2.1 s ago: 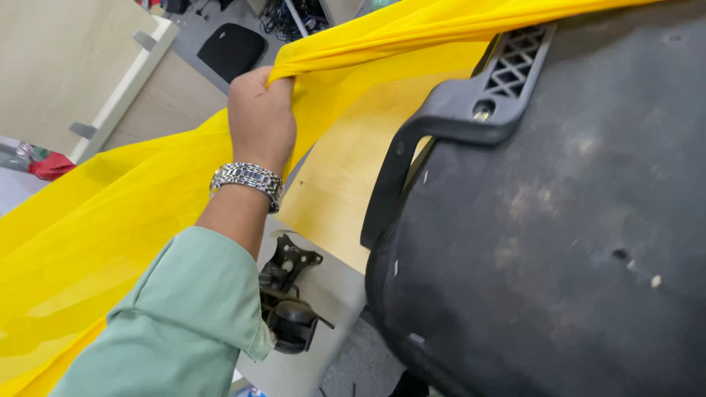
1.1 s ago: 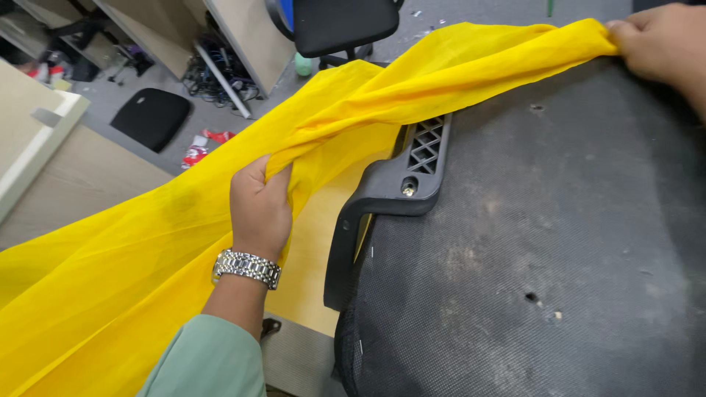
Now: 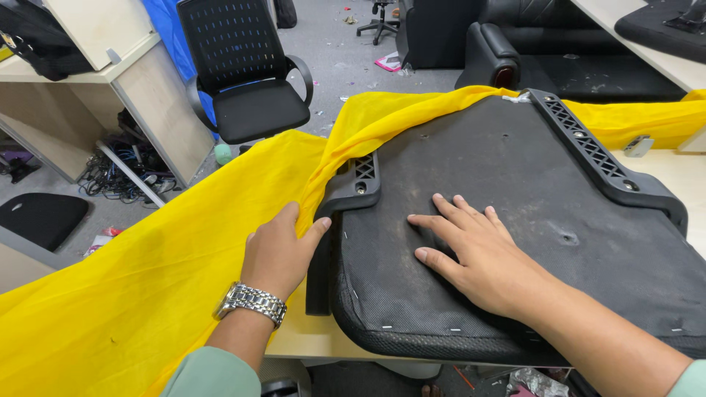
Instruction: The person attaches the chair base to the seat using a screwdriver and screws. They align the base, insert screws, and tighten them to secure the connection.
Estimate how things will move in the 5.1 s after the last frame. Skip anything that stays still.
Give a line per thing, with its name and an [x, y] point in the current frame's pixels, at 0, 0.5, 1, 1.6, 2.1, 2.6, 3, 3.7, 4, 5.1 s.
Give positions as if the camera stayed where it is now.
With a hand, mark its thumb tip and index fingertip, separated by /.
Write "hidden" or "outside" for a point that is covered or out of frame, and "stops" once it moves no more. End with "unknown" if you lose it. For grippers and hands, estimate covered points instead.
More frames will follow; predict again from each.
long yellow cloth: [281, 187] [282, 181] [269, 177] [282, 162] [323, 130] [292, 164] [286, 159] [121, 318] stops
left hand: [327, 222]/[298, 225] [343, 221]/[310, 203] [293, 201]/[269, 195] [286, 175]/[273, 171] [328, 149]/[320, 133] [299, 131]/[295, 103] [311, 200]/[309, 187] [345, 200]/[316, 191] [349, 221]/[297, 189] [401, 262]/[380, 241]
right hand: [422, 256]/[411, 217] [557, 234]/[570, 191] [572, 240]/[580, 186] [545, 236]/[530, 214] [542, 233]/[528, 213] [524, 233]/[521, 210] [517, 236]/[516, 214] [537, 255]/[522, 224] [587, 279]/[569, 242] [604, 301]/[583, 273]

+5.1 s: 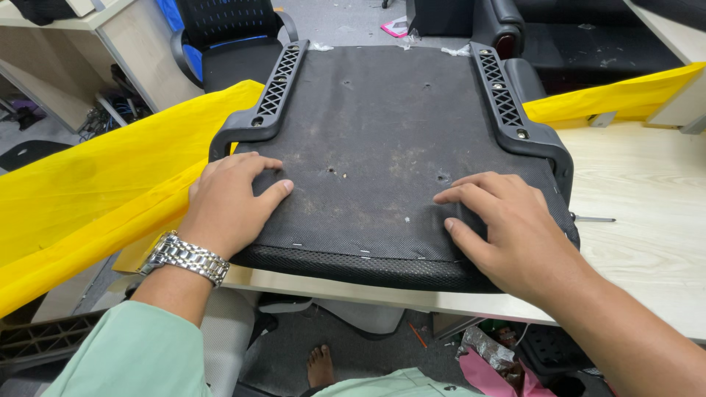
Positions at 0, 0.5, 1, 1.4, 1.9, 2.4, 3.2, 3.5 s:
black wheeled chair base with gas lift and mounting plate: [39, 340] [39, 340] [39, 340] [40, 324] [27, 348] [20, 349] outside outside
left hand: [286, 189]/[275, 170] [247, 221]/[244, 197] [190, 267]/[193, 254] [39, 328]/[21, 310] [30, 322]/[19, 288] [31, 324]/[22, 283] outside outside
right hand: [452, 228]/[441, 203] [377, 288]/[361, 272] [259, 357]/[237, 336] [167, 307]/[178, 240] [161, 313]/[184, 288] [132, 358]/[151, 311] outside outside

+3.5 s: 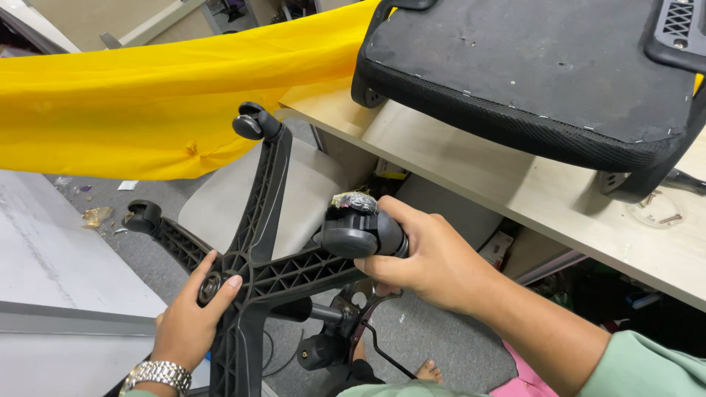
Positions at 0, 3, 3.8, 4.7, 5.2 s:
black wheeled chair base with gas lift and mounting plate: [248, 287] outside outside outside outside
left hand: [236, 281]/[214, 256] outside outside [455, 56]/[470, 46] [453, 63]/[467, 50]
right hand: [363, 265]/[362, 241] outside outside outside outside

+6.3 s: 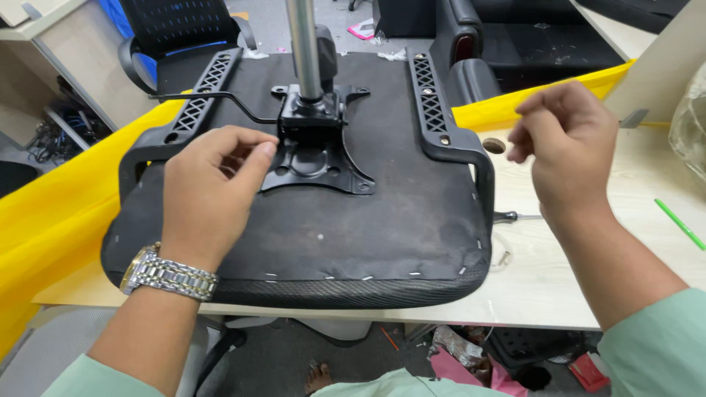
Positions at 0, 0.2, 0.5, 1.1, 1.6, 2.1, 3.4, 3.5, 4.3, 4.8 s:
small metal screw: hidden hidden hidden [503, 243] [523, 86] [275, 159] [267, 170] [266, 172] [266, 164] [270, 173]
left hand: [268, 150]/[269, 146] [438, 206]/[433, 200] [512, 214]/[500, 210] [491, 221]/[484, 216] [274, 196]/[255, 160] [268, 187]/[261, 157] [272, 185]/[263, 152] [271, 188]/[260, 154] [269, 187]/[265, 164] [271, 187]/[262, 166]
right hand: [528, 114]/[522, 113] [517, 221]/[509, 216] [502, 246]/[499, 238] [506, 242]/[505, 242] [544, 77]/[551, 75] [278, 148]/[284, 143] [271, 176]/[267, 163] [268, 177]/[270, 165] [263, 173]/[280, 169] [367, 134]/[369, 119]

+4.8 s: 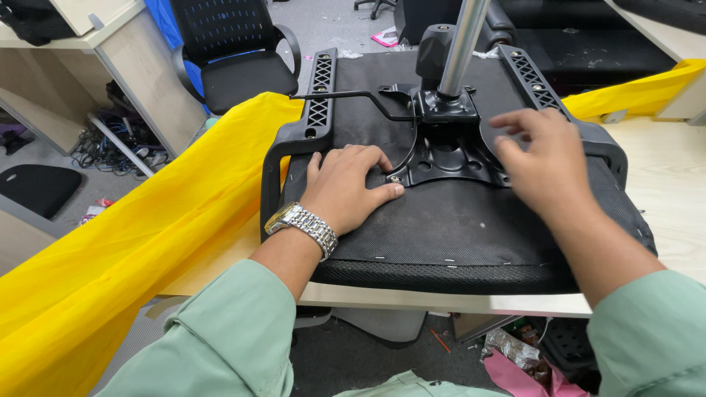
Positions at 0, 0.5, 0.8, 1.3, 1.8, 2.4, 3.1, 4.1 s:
small metal screw: [394, 179] [388, 179] [408, 176] [447, 169] [493, 162] [498, 180] [496, 179] [503, 181]
left hand: [397, 192]/[383, 172] [391, 185]/[383, 169] [397, 184]/[395, 178] [397, 176]/[383, 173] [484, 170]/[476, 163] [502, 164]/[495, 173] [497, 169]/[502, 166] [504, 202]/[495, 169]
right hand: [494, 139]/[491, 126] [514, 186]/[494, 169] [506, 172]/[499, 169] [499, 166]/[496, 162] [499, 181]/[492, 177] [507, 172]/[493, 169] [521, 152]/[506, 142] [505, 177]/[511, 171]

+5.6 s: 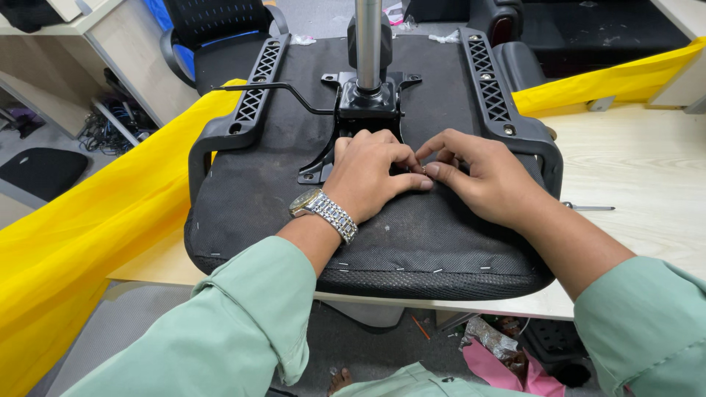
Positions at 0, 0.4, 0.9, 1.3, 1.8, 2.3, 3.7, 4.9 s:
black-handled screwdriver: [578, 207] [578, 207] [578, 207] [578, 207] [578, 207] [612, 184] [464, 87] [446, 74]
right hand: [428, 169]/[426, 157] [421, 171]/[437, 167] [439, 148]/[455, 155] [574, 111]/[570, 128] [538, 188]/[538, 183] [510, 198]/[512, 187] [457, 10]/outside [441, 32]/outside

